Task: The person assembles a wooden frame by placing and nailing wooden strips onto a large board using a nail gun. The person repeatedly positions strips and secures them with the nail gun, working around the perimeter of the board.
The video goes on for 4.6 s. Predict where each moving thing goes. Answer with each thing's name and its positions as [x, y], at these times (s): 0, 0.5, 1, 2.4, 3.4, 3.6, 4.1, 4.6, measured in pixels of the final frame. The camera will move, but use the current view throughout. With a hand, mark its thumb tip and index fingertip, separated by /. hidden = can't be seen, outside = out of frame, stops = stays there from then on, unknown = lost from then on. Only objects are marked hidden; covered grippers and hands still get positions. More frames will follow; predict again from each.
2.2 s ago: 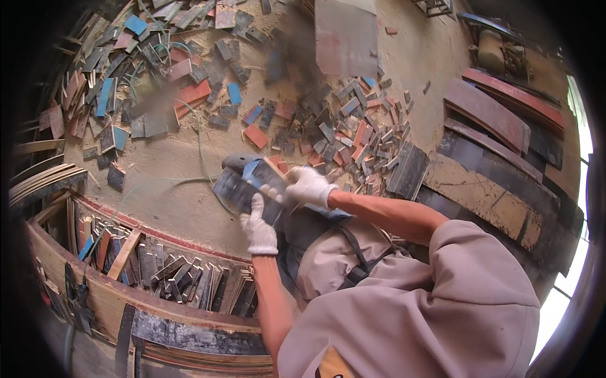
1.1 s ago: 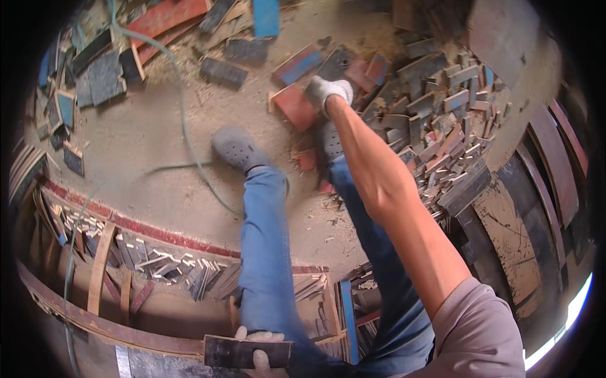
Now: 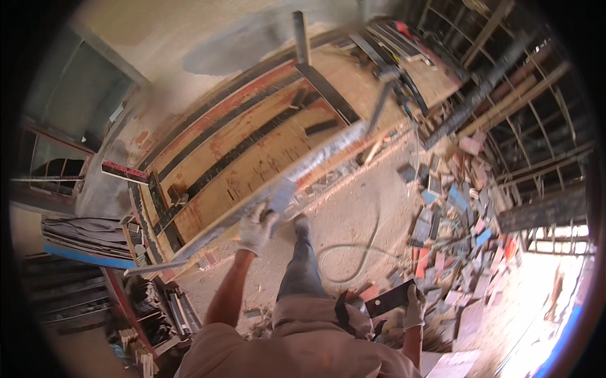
small dark plywood block: [279, 198] [202, 163] stops
black plywood block with a hole: [390, 299] [317, 138] [270, 105] stops
long black plywood strip: [227, 119] [227, 119] [227, 119] [228, 114] [241, 104] [239, 102] [240, 102] [241, 123]
left hand: [275, 215]/[271, 204] [194, 161]/[189, 155] [273, 192]/[269, 194] [221, 128]/[227, 129] [292, 90]/[288, 78] [292, 89]/[290, 77] [294, 89]/[295, 76] [244, 120]/[244, 101]
right hand: [412, 286]/[406, 287] [332, 126]/[332, 129] [313, 94]/[314, 96] [302, 73]/[294, 65] [305, 91]/[316, 82] stops

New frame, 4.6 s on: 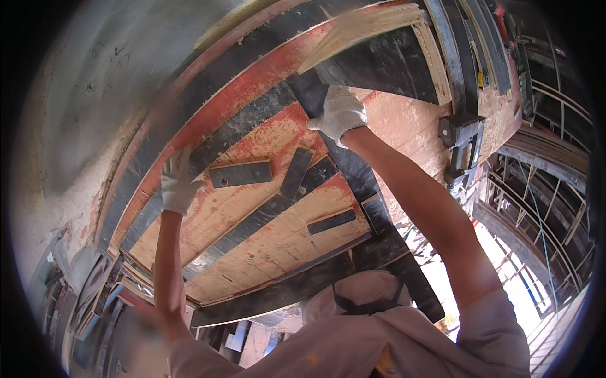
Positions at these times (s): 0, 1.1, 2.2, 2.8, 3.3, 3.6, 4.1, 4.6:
long black plywood strip: [194, 161] [198, 158] [194, 166] [203, 154] [205, 152] [202, 153] [197, 161] [199, 160]
left hand: [201, 182]/[187, 146] [193, 180]/[183, 152] [286, 108]/[281, 78] [207, 173]/[193, 141] [208, 170]/[196, 141] [203, 168]/[194, 138] [287, 112]/[274, 76] [289, 104]/[282, 77]

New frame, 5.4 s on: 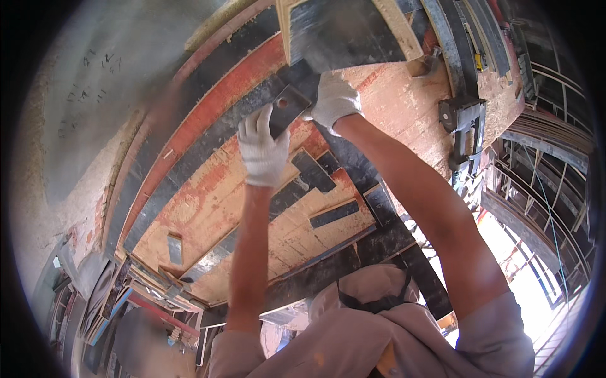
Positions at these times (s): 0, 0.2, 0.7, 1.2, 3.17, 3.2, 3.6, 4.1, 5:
black plywood block with a hole: [282, 113] [290, 81] [292, 81] [265, 142] [287, 82] stops
black pneumatic nail gun: [462, 127] [462, 127] [462, 127] [462, 127] [462, 127] [462, 127] [462, 127] [463, 124] [339, 151]
left hand: [284, 128]/[272, 105] [283, 102]/[282, 80] [282, 100]/[283, 80] [272, 160]/[230, 150] [289, 94]/[274, 70] [289, 93]/[274, 70] [288, 81]/[275, 72] [282, 75]/[271, 74] [281, 72]/[277, 75]
right hand: [307, 117]/[325, 82] [307, 115]/[325, 81] [307, 116]/[326, 82] [309, 115]/[328, 81] [309, 116]/[327, 76] [309, 116]/[327, 76] [308, 115]/[326, 80] [448, 139]/[472, 126] [341, 164]/[351, 123]

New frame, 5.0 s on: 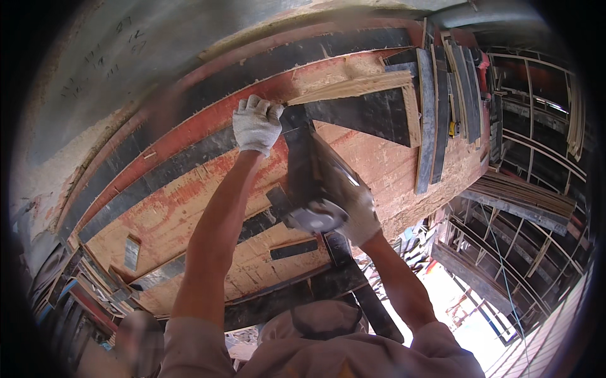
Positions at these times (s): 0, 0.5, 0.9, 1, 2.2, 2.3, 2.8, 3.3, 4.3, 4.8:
black plywood block with a hole: [282, 117] [284, 117] [283, 118] [283, 117] [266, 128] stops
black pneumatic nail gun: [317, 194] [299, 170] [306, 174] [306, 169] [321, 162] [324, 162] [329, 162] [307, 171] [314, 166] [337, 173]
left hand: [276, 107]/[271, 109] [276, 105]/[270, 108] [276, 106]/[270, 110] [277, 106]/[271, 110] [230, 155]/[223, 125] [231, 155]/[224, 126] [247, 152]/[236, 118] [254, 151]/[244, 122] stops
right hand: [314, 205]/[330, 170] [301, 187]/[316, 154] [309, 188]/[322, 165] [310, 187]/[322, 165] [318, 190]/[327, 159] [323, 189]/[333, 160] [326, 193]/[342, 160] [294, 192]/[302, 205] [300, 185]/[297, 182] [322, 187]/[313, 178]

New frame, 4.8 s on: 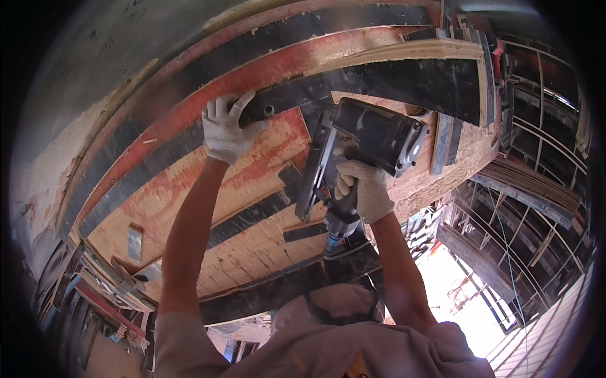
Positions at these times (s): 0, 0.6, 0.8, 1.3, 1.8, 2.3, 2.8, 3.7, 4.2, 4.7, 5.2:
short black plywood block: [292, 180] [300, 188] [271, 174] stops
narrow black plywood block: [306, 231] [306, 231] [306, 231] [301, 223] [322, 99] [325, 90] [330, 96] [324, 94] [320, 82] stops
black pneumatic nail gun: [365, 147] [412, 186] [413, 187] [420, 186] [386, 188] [369, 181] [354, 173] [348, 176] [345, 156] [330, 150] [403, 195]
left hand: [265, 124]/[253, 93] [288, 188]/[298, 163] [277, 180]/[268, 156] [298, 232]/[291, 214] [313, 94]/[300, 89] [323, 87]/[301, 72] [344, 87]/[311, 48] [331, 85]/[313, 51] [433, 33]/[412, 16] [437, 43]/[417, 20] [310, 96]/[286, 60]
right hand: [344, 163]/[334, 152] [392, 196]/[397, 209] [393, 196]/[397, 201] [400, 196]/[391, 185] [367, 204]/[372, 224] [347, 189]/[352, 206] [330, 172]/[329, 180] [325, 178]/[324, 184] [311, 166]/[306, 183] [295, 164]/[292, 158] [361, 203]/[350, 203]

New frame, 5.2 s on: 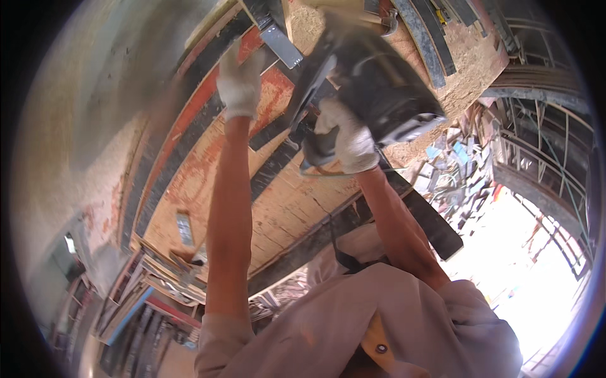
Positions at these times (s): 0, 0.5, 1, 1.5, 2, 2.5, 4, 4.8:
short black plywood block: [269, 132] [269, 131] [375, 166] [380, 165] [381, 168] [381, 168] hidden [386, 200]
black pneumatic nail gun: [369, 90] [576, 240] [468, 156] [440, 134] [401, 137] [396, 132] [408, 155] [420, 155]
left hand: [264, 53]/[239, 40] [270, 130]/[261, 124] [366, 159]/[369, 163] [372, 159]/[372, 165] [378, 163]/[375, 170] [378, 162]/[374, 169] [437, 232]/[440, 224] [434, 232]/[440, 222]
right hand: [328, 109]/[322, 113] [551, 228]/[545, 240] [459, 173]/[457, 178] [438, 158]/[435, 153] [414, 157]/[412, 151] [411, 151]/[409, 147] [432, 161]/[431, 162] [439, 165]/[451, 159]

